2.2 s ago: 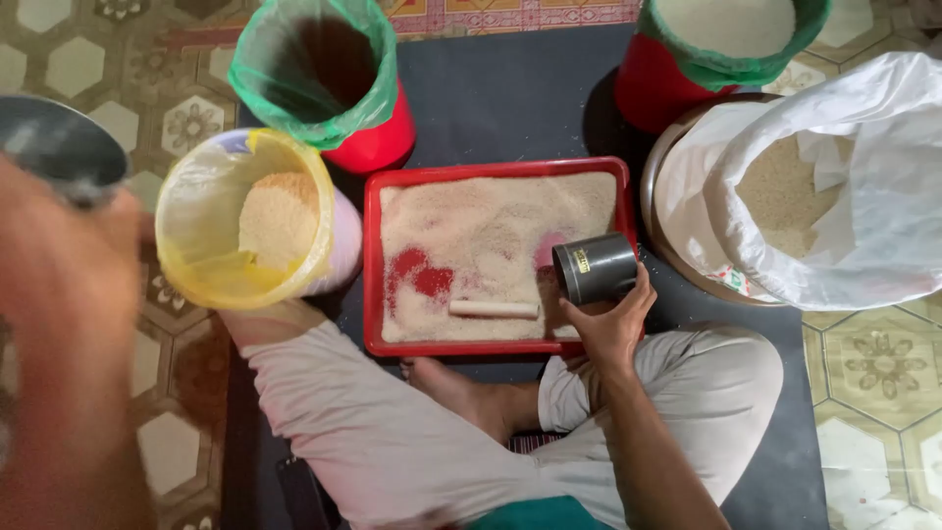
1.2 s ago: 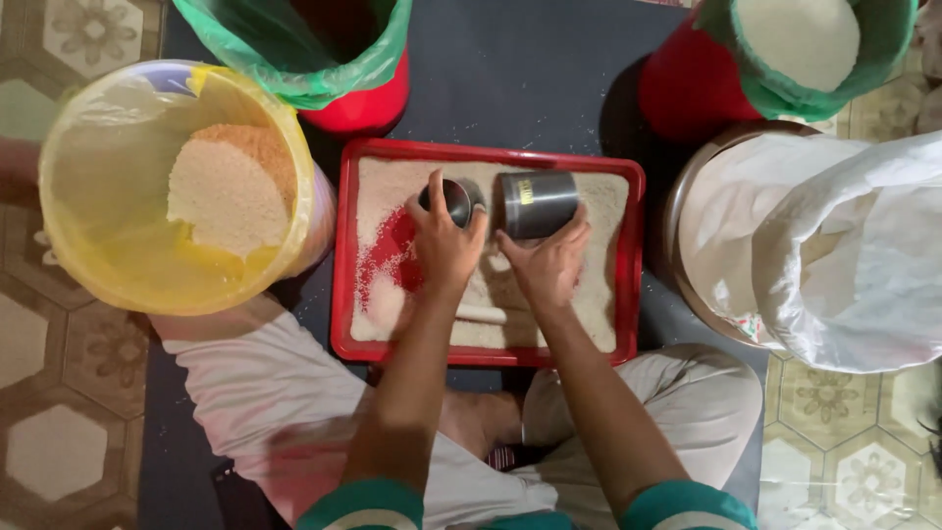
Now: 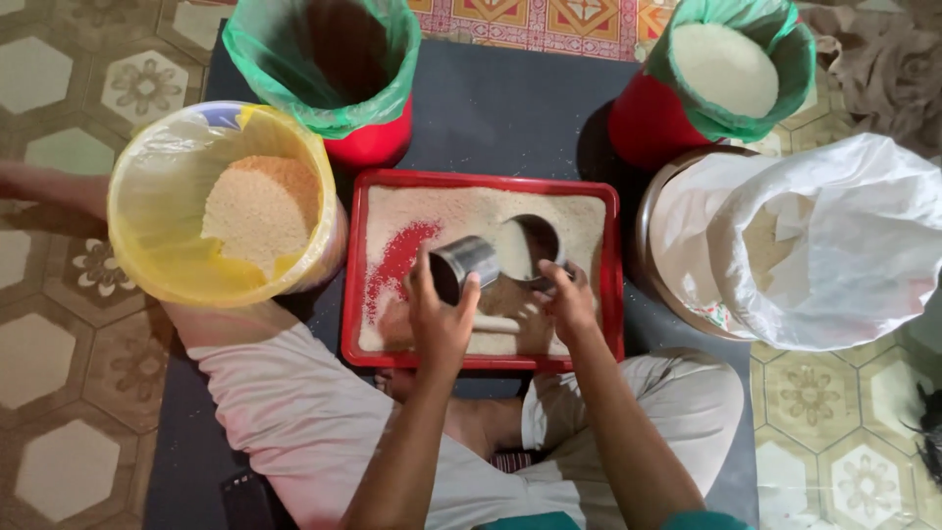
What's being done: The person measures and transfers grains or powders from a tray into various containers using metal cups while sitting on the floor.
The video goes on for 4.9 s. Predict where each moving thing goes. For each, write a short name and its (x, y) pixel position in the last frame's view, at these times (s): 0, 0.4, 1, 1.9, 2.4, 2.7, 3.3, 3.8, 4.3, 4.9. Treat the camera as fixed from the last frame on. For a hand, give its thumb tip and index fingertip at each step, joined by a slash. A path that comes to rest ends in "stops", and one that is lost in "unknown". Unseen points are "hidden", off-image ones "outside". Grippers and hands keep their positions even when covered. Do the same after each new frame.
small shiny steel cup: (464, 268) (485, 264) (493, 256) (488, 259) (488, 259) (488, 259) (488, 259) (488, 259) (488, 259) (488, 268)
large dark metal cup with gold label: (530, 250) (564, 234) (557, 211) (583, 294) (541, 298) (572, 249) (568, 201) (586, 293) (572, 291) (572, 289)
pale wooden leveling stick: (490, 324) (490, 324) (490, 324) (490, 324) (490, 324) (428, 287) (423, 288) (427, 268) (491, 256) (512, 330)
left hand: (475, 276)/(425, 240) (503, 283)/(468, 236) (504, 289)/(464, 247) (433, 328)/(411, 314) (513, 303)/(524, 284) (429, 295)/(427, 269) (414, 302)/(413, 276) (423, 293)/(416, 263) (465, 276)/(466, 247) (508, 297)/(466, 238)
right hand: (545, 262)/(561, 263) (533, 280)/(626, 230) (535, 261)/(613, 210) (557, 332)/(622, 278) (520, 321)/(582, 292) (538, 298)/(626, 245) (536, 254)/(623, 203) (551, 328)/(634, 289) (540, 324)/(614, 285) (542, 316)/(616, 285)

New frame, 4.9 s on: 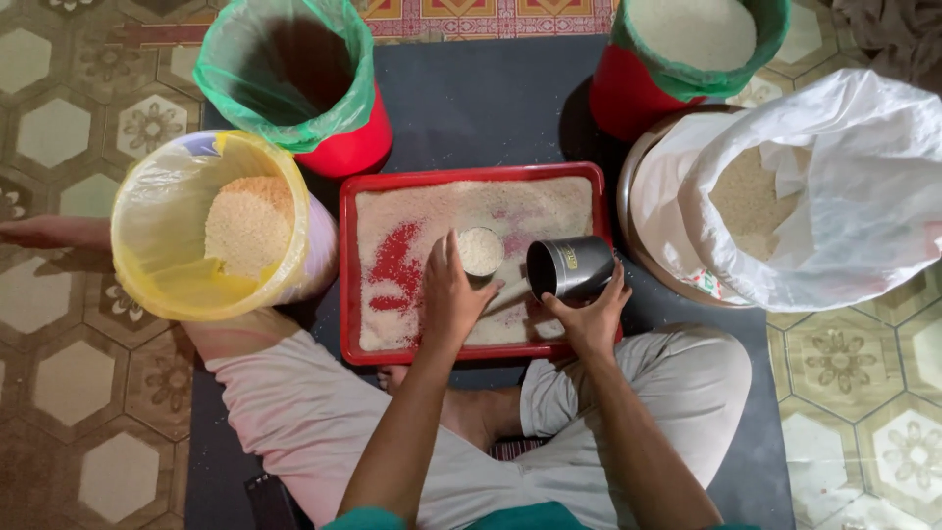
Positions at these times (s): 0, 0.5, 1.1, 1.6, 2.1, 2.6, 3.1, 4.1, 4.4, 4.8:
small shiny steel cup: (477, 255) (414, 249) (240, 204) (223, 191) (195, 172) (238, 207) (404, 260) (498, 287) (530, 292) (526, 307)
large dark metal cup with gold label: (570, 268) (571, 267) (571, 271) (567, 272) (565, 272) (568, 271) (586, 243) (547, 247) (560, 243) (560, 243)
left hand: (502, 282)/(452, 228) (445, 253)/(387, 212) (206, 180)/(147, 164) (158, 159)/(178, 155) (113, 130)/(156, 135) (184, 169)/(205, 186) (396, 280)/(375, 236) (493, 291)/(478, 280) (538, 319)/(496, 265) (524, 341)/(517, 302)
right hand: (541, 298)/(616, 259) (542, 298)/(616, 263) (543, 297)/(617, 264) (540, 302)/(613, 264) (540, 304)/(611, 265) (540, 305)/(612, 262) (553, 279)/(636, 237) (526, 278)/(600, 236) (492, 316)/(559, 266) (516, 330)/(561, 280)

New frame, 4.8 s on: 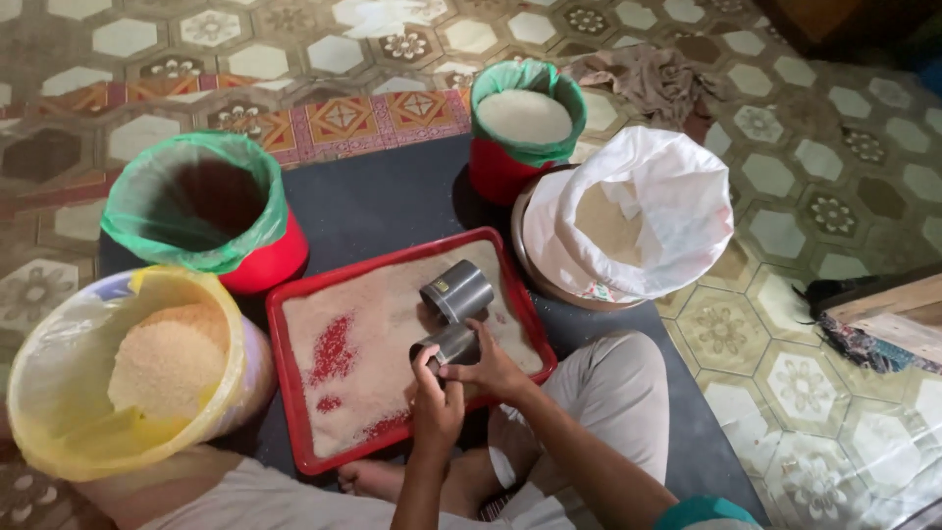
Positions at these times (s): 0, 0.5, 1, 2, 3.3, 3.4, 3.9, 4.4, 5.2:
small shiny steel cup: (446, 350) (372, 378) (404, 354) (362, 370) (389, 345) (389, 347) (387, 344) (384, 351) (416, 368)
large dark metal cup with gold label: (456, 293) (442, 283) (462, 273) stops
pale wooden leveling stick: (410, 350) (410, 350) (407, 349) (491, 349) (525, 350) stops
left hand: (453, 380)/(436, 347) (384, 402)/(359, 374) (416, 382)/(412, 358) (375, 394)/(362, 374) (406, 370)/(404, 364) (406, 370)/(403, 363) (402, 375)/(400, 368) (403, 382)/(400, 372) (433, 400)/(433, 390)
right hand: (443, 374)/(469, 322) (429, 314)/(462, 259) (443, 357)/(449, 329) (525, 347)/(524, 327) (443, 402)/(456, 384) (442, 404)/(455, 382) (439, 404)/(457, 384) (439, 404)/(456, 383) (431, 375)/(438, 346)

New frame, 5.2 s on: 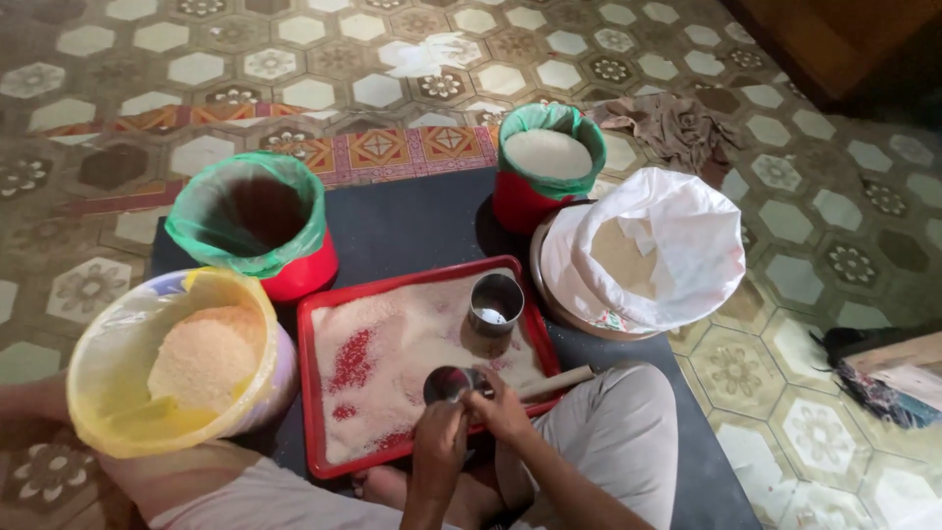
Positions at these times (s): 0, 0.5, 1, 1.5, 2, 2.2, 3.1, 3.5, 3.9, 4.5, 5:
small shiny steel cup: (453, 387) (675, 235) (673, 238) (671, 241) (669, 244) (634, 241) (470, 276) (680, 206) (674, 212) (665, 222) (659, 229)
left hand: (469, 417)/(470, 408) (460, 431)/(451, 403) (516, 433)/(497, 414) (513, 434)/(497, 415) (382, 439)/(381, 417) (389, 436)/(391, 421) (402, 441)/(399, 427) (442, 449)/(451, 437) (443, 454)/(453, 438) (450, 452)/(450, 438) (447, 449)/(442, 436)
right hand: (467, 397)/(473, 370) (690, 254)/(720, 241) (624, 237)/(626, 222) (621, 292)/(619, 287) (703, 251)/(672, 258) (672, 250)/(643, 243) (461, 316)/(485, 268) (653, 238)/(712, 197) (641, 272)/(649, 243) (608, 266)/(613, 275) (683, 235)/(669, 231)

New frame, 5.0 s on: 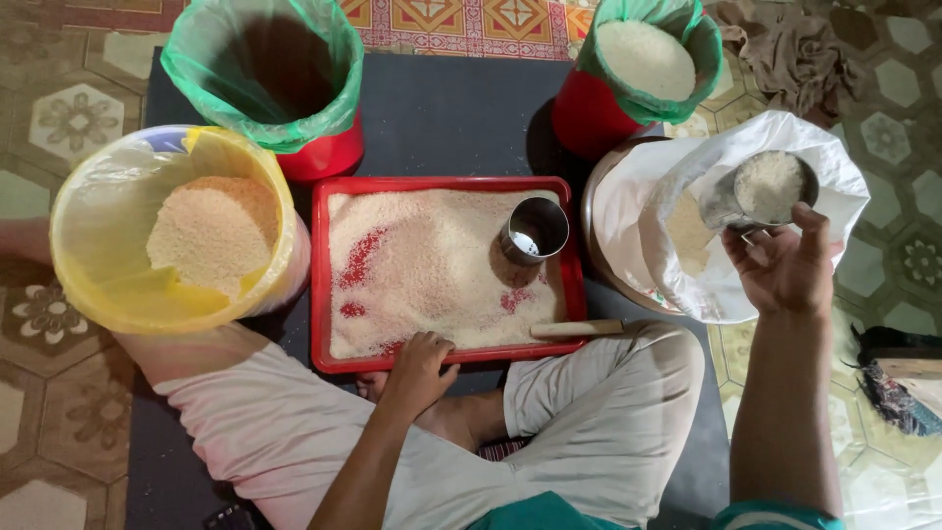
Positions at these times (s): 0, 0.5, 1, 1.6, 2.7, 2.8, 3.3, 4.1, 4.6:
small shiny steel cup: (762, 193) (584, 203) (526, 192) (715, 216) (760, 196) (765, 189) (540, 209) (719, 186) (694, 225)
left hand: (453, 365)/(450, 351) (458, 369)/(452, 355) (440, 351)/(434, 335) (436, 346)/(433, 334) (349, 318)/(369, 304) (364, 328)/(369, 302) (365, 311)/(366, 301) (331, 307)/(363, 303) (328, 306)/(362, 303)
right hand: (799, 212)/(767, 196) (556, 236)/(620, 195) (504, 238)/(548, 190) (688, 232)/(754, 203) (797, 211)/(765, 208) (800, 215)/(776, 208) (531, 242)/(586, 198) (660, 215)/(766, 210) (670, 253)/(716, 221)

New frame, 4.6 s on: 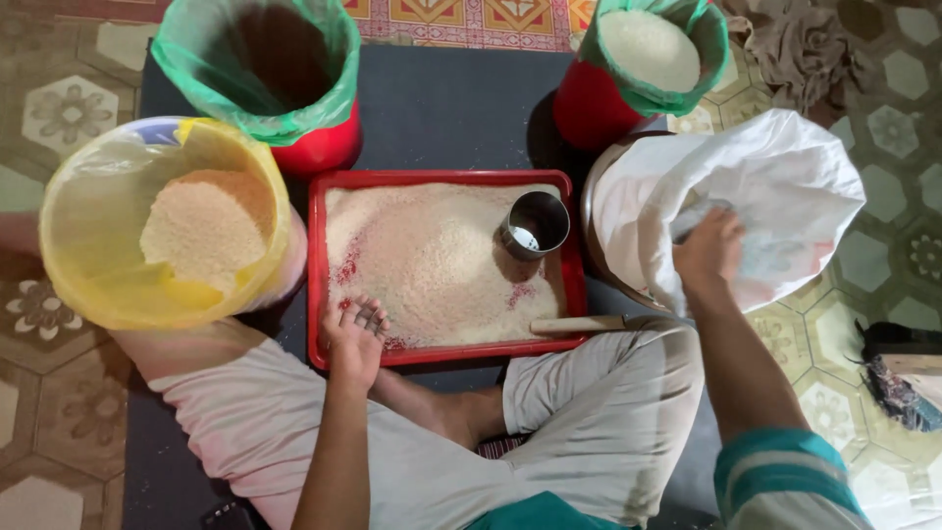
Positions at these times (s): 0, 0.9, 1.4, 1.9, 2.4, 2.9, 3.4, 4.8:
small shiny steel cup: (698, 219) (716, 209) (729, 201) (654, 178) (503, 199) (648, 170) (699, 209) (748, 198)
left hand: (327, 299)/(361, 296) (328, 300)/(363, 295) (331, 302)/(364, 295) (333, 297)/(367, 294) (346, 295)/(374, 294) (356, 304)/(376, 298) (352, 295)/(375, 294) (354, 296)/(379, 292)
right hand: (672, 248)/(720, 216) (656, 251)/(655, 259) (767, 220)/(727, 210) (687, 204)/(690, 198) (489, 244)/(529, 177) (620, 219)/(708, 180) (665, 228)/(721, 206) (781, 222)/(758, 197)

